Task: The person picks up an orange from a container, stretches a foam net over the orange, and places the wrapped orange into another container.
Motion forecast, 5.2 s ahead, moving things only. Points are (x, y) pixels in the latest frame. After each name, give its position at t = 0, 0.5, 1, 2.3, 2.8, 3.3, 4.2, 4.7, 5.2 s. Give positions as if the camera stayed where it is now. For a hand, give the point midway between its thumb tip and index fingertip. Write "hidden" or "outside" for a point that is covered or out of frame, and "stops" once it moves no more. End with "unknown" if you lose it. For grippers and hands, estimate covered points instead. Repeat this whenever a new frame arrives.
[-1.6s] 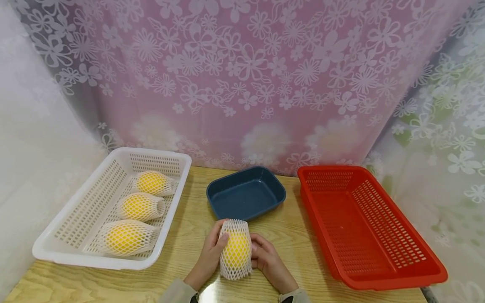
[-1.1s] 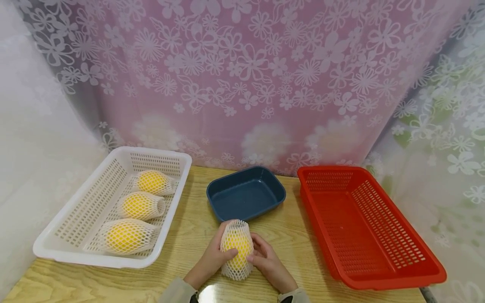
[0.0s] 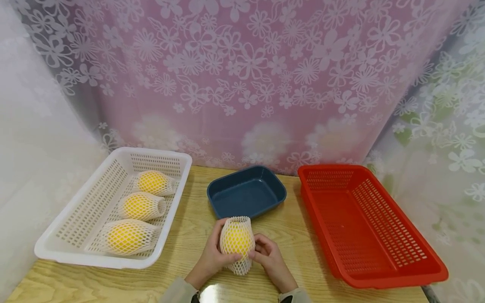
yellow fruit in white foam net: (237, 243) (237, 243) (234, 242) (230, 246) (225, 255) (219, 251) (160, 221) (111, 208) (96, 204)
left hand: (243, 235) (246, 235) (242, 232) (242, 240) (232, 253) (225, 244) (162, 213) (111, 199) (106, 198)
right hand: (251, 245) (249, 245) (251, 241) (249, 240) (234, 244) (230, 236) (189, 199) (152, 187) (137, 184)

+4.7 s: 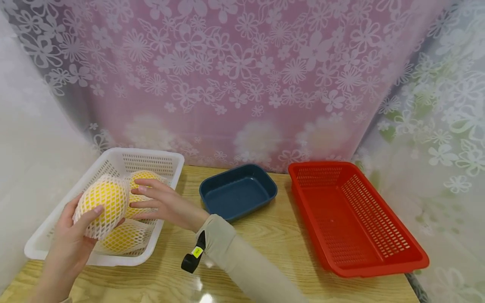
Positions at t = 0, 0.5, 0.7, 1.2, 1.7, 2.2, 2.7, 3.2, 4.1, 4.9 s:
yellow fruit in white foam net: (103, 206) (88, 203) (95, 207) (95, 209) (99, 212) (97, 215) (93, 217) stops
left hand: (103, 198) (97, 197) (104, 201) (104, 206) (110, 206) (107, 206) (110, 205) (141, 206) (202, 217) (216, 211)
right hand: (144, 185) (129, 183) (132, 185) (126, 193) (125, 198) (121, 202) (128, 193) (161, 188) (255, 180) (283, 188)

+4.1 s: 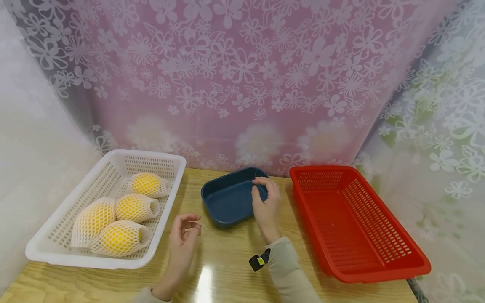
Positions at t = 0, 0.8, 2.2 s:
left hand: (204, 220) (217, 214) (211, 186)
right hand: (257, 183) (284, 192) (270, 195)

